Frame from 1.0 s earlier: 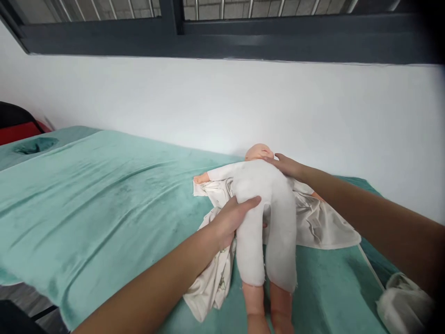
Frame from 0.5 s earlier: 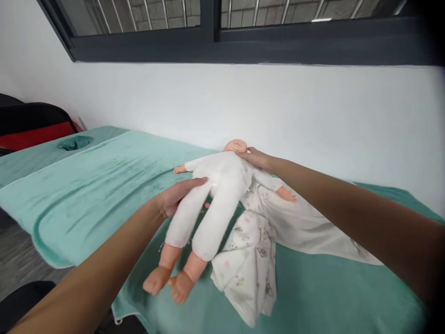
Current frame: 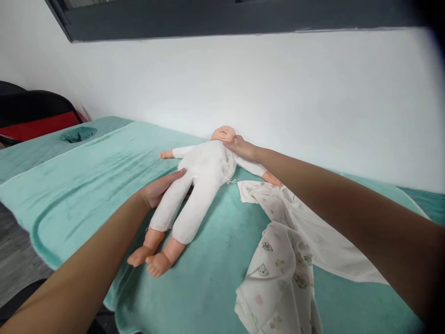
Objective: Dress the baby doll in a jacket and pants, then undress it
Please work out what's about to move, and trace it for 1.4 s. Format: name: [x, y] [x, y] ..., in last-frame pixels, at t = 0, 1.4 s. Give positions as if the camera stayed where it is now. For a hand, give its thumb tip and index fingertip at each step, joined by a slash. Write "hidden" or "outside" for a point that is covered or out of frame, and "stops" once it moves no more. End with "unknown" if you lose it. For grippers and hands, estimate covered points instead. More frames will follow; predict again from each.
white printed baby jacket: [292, 237] outside

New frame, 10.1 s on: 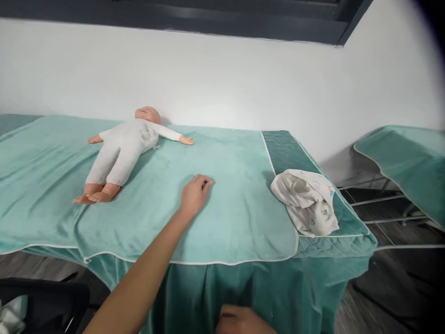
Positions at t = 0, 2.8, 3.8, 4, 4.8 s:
white printed baby jacket: [299, 190] [297, 187] [258, 175] [236, 172] [221, 188]
white printed baby pants: [314, 219] [314, 219] [306, 220] [277, 219] [275, 216]
right hand: outside [308, 179]/[309, 171] [254, 195]/[256, 182] [262, 191]/[261, 191] [282, 213]/[270, 199]

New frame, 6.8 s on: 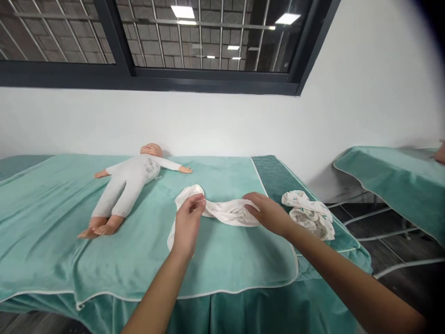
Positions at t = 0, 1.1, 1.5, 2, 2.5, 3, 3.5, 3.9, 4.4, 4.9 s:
white printed baby jacket: [219, 211] [188, 205] [233, 216] [216, 212] [219, 201] [220, 214] [217, 219] [218, 206] [218, 198] [218, 198]
left hand: [204, 198]/[203, 193] [225, 161]/[222, 168] [221, 166]/[224, 168] [229, 177]/[223, 181] [180, 182]/[187, 180] [187, 180]/[178, 182] [205, 200]/[205, 195] [207, 185]/[203, 177] [210, 181]/[205, 172] [211, 180]/[205, 171]
right hand: [248, 203]/[242, 198] [229, 181]/[228, 154] [235, 183]/[252, 182] [236, 180]/[233, 181] [274, 178]/[263, 177] [268, 176]/[262, 177] [222, 198]/[224, 192] [230, 190]/[230, 178] [227, 183]/[232, 174] [226, 183]/[234, 173]

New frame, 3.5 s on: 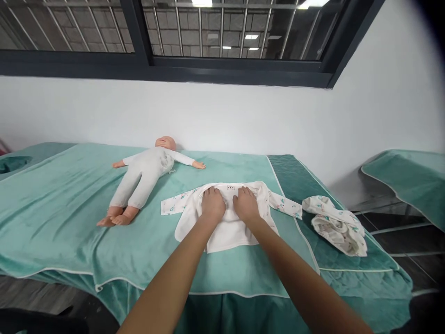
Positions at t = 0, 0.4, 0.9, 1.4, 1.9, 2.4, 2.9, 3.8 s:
white printed baby jacket: [229, 218] [231, 205] [232, 197] stops
left hand: [218, 198]/[218, 193] [222, 183]/[217, 173] [224, 178]/[218, 169] [225, 177]/[218, 167] [224, 177]/[217, 165] [223, 179]/[218, 168] [223, 179]/[217, 172] [223, 179]/[217, 173]
right hand: [236, 197]/[238, 191] [245, 189]/[245, 177] [241, 182]/[246, 173] [240, 181]/[249, 171] [249, 181]/[247, 169] [239, 182]/[243, 176] [237, 183]/[245, 175] [266, 172]/[265, 175]

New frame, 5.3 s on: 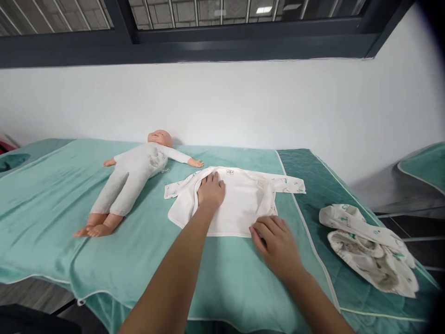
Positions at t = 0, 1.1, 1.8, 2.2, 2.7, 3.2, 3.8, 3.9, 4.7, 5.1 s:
right hand: [251, 230]/[252, 234] [261, 211]/[270, 201] [283, 201]/[283, 194] [277, 212]/[267, 197] [277, 237]/[271, 220] [280, 215]/[283, 217] [287, 208]/[290, 204] [286, 209]/[290, 205] [272, 196]/[277, 199] [263, 192]/[260, 181]

